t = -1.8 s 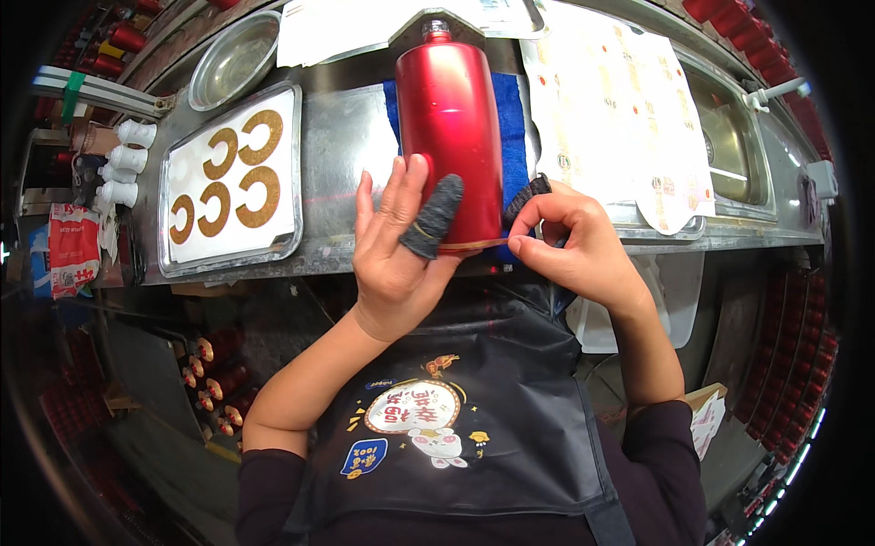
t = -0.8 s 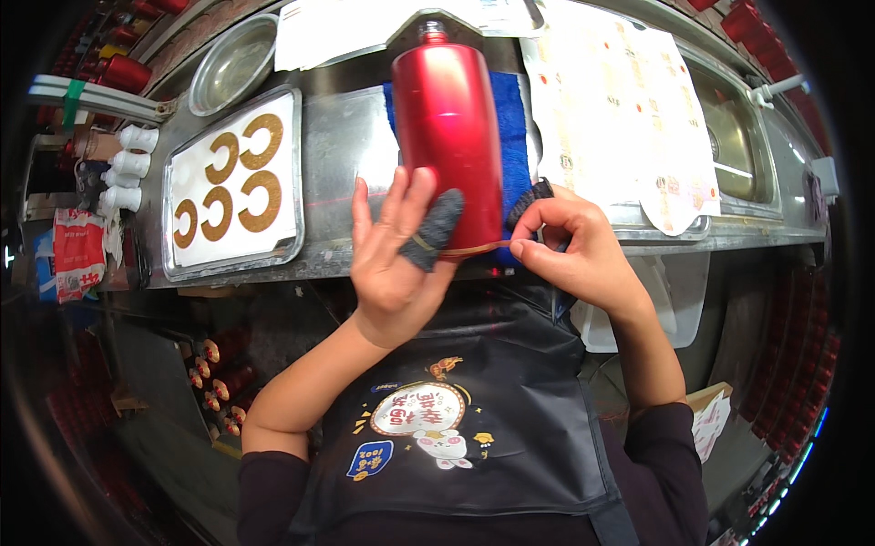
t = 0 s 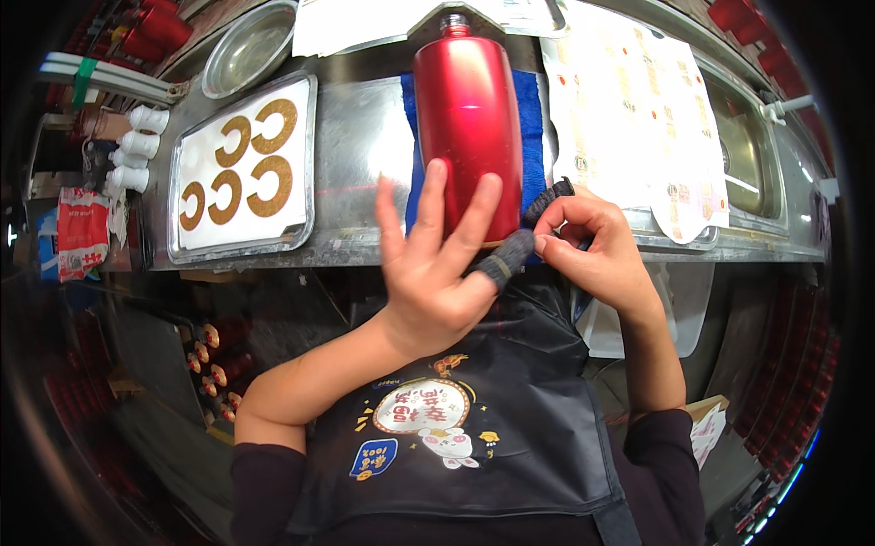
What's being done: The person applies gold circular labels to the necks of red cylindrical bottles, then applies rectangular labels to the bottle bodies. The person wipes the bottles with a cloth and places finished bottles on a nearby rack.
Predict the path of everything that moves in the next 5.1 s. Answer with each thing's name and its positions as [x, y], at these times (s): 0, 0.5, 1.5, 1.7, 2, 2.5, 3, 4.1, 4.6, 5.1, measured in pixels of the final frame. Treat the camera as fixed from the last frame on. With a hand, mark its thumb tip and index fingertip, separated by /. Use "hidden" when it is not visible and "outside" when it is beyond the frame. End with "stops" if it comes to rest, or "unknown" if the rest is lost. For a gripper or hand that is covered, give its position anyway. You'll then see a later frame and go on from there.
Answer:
red cylindrical bottle: [469, 132] [465, 136] [460, 136] [460, 136] [461, 135] [456, 136] [466, 136] [458, 135] [443, 139] [446, 139]
thin gold strip decal: [491, 244] [484, 251] [478, 246] [484, 247] [469, 245] [472, 248] [474, 245] [480, 247] [470, 252] [448, 251]
left hand: [493, 262]/[501, 232] [450, 281]/[428, 233] [450, 270]/[427, 219] [449, 275]/[437, 236] [472, 267]/[482, 242] [446, 269]/[427, 221] [474, 262]/[487, 244] [445, 247]/[417, 180] [429, 296]/[415, 246] [431, 288]/[424, 250]
right hand: [540, 243]/[545, 244] [544, 261]/[550, 260] [529, 252]/[535, 251] [533, 248]/[537, 249] [529, 243]/[533, 247] [516, 248]/[521, 249] [523, 243]/[528, 244] [471, 248]/[517, 214] [458, 251]/[508, 211] [472, 242]/[510, 208]

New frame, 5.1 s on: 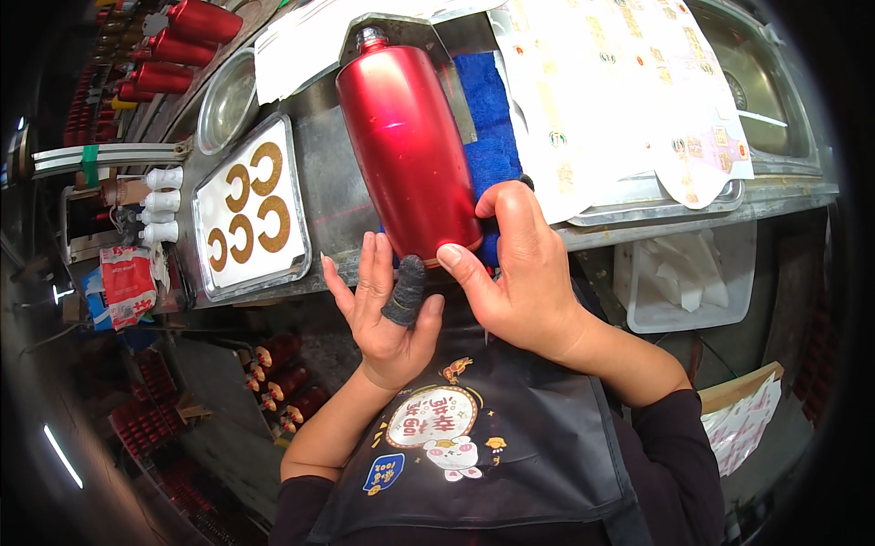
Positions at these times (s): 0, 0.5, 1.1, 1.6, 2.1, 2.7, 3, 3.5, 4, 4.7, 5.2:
red cylindrical bottle: [409, 149] [400, 152] [401, 147] [400, 136] [404, 153] [411, 151] [416, 162] [414, 169] [425, 151] [354, 125] [354, 125]
gold-lettered body label decal: hidden hidden hidden hidden hidden [634, 11] [634, 11] [639, 16] [625, 3] [214, 63] [406, 136]
dark blue squeegee card: hidden hidden [486, 331] [527, 305] [645, 177] [701, 93] [713, 69] [710, 60] [678, 29] hidden [459, 54]
left hand: [432, 297]/[416, 261] [419, 296]/[405, 263] [422, 288]/[412, 262] [465, 266]/[455, 250] [444, 251]/[391, 190] [450, 250]/[434, 195] [455, 258]/[440, 209] [459, 269]/[447, 227] [468, 256]/[431, 189] [243, 185]/[281, 132] [359, 194]/[348, 175]
right hand: [451, 250]/[483, 207] [444, 246]/[470, 211] [456, 245]/[475, 210] [520, 237]/[504, 213] [487, 286]/[473, 262] [484, 251]/[470, 227] [713, 39]/[715, 36] [681, 13]/[691, 23] outside outside [366, 52]/[373, 41]

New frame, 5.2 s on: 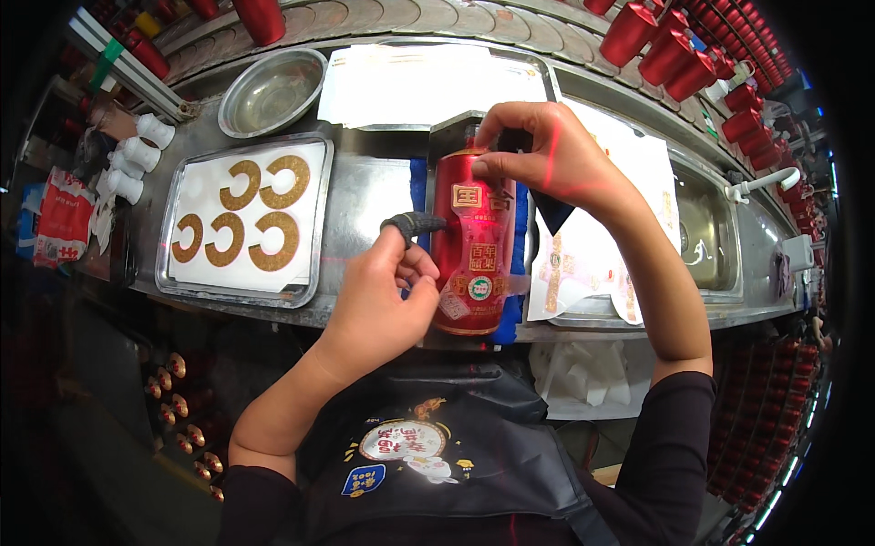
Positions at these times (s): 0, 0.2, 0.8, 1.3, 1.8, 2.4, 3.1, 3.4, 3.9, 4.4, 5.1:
dark blue squeegee card: [551, 210] [563, 247] hidden hidden hidden [544, 336] [562, 309] [569, 299] [577, 285] [488, 222] [542, 178]
left hand: [434, 276]/[422, 253] [462, 281]/[421, 238] [439, 275]/[404, 180] [458, 292]/[424, 197] [459, 316]/[473, 247] [450, 301]/[458, 222] [454, 309]/[469, 233] [453, 309]/[467, 233] [457, 321]/[461, 231] [465, 330]/[436, 216] [468, 332]/[421, 211]
right hand: [485, 161]/[488, 150] [523, 175]/[520, 137] [485, 312]/[493, 210] [487, 314]/[496, 210] [478, 312]/[483, 221] [494, 290]/[498, 207] [489, 309]/[489, 219] [483, 314]/[494, 217] [581, 216]/[570, 187] [487, 220]/[481, 190] [529, 185]/[546, 164]

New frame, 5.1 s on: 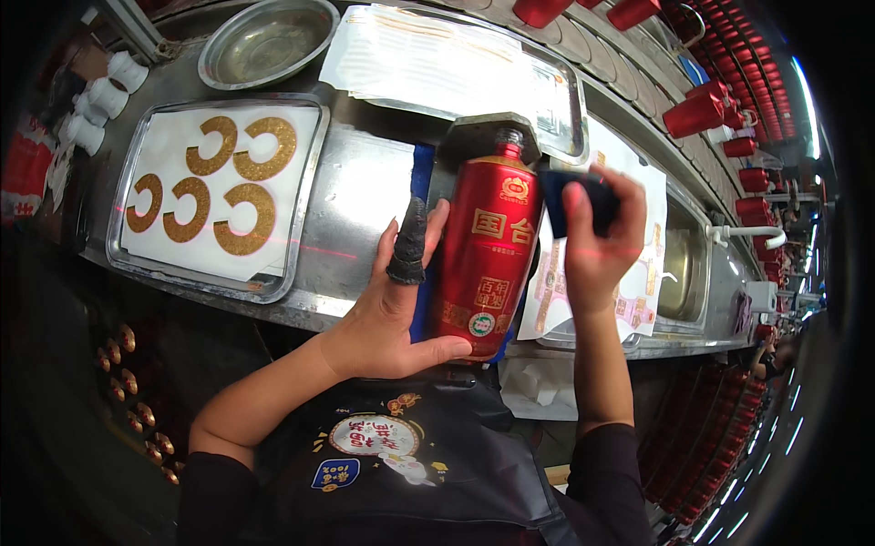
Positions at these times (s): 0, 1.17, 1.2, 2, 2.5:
gold-lettered body label decal: [498, 259] [486, 258] [485, 253] [451, 249] [509, 288]
dark blue squeegee card: [574, 202] [541, 246] [512, 288] [531, 308] [454, 366]
left hand: [465, 352]/[439, 214] [466, 352]/[465, 230] [465, 349]/[463, 231] [448, 336]/[437, 220] [473, 330]/[485, 252]
right hand: [559, 206]/[582, 188] [526, 251]/[549, 232] [509, 295]/[530, 283] [521, 309]/[534, 305] [464, 357]/[475, 358]

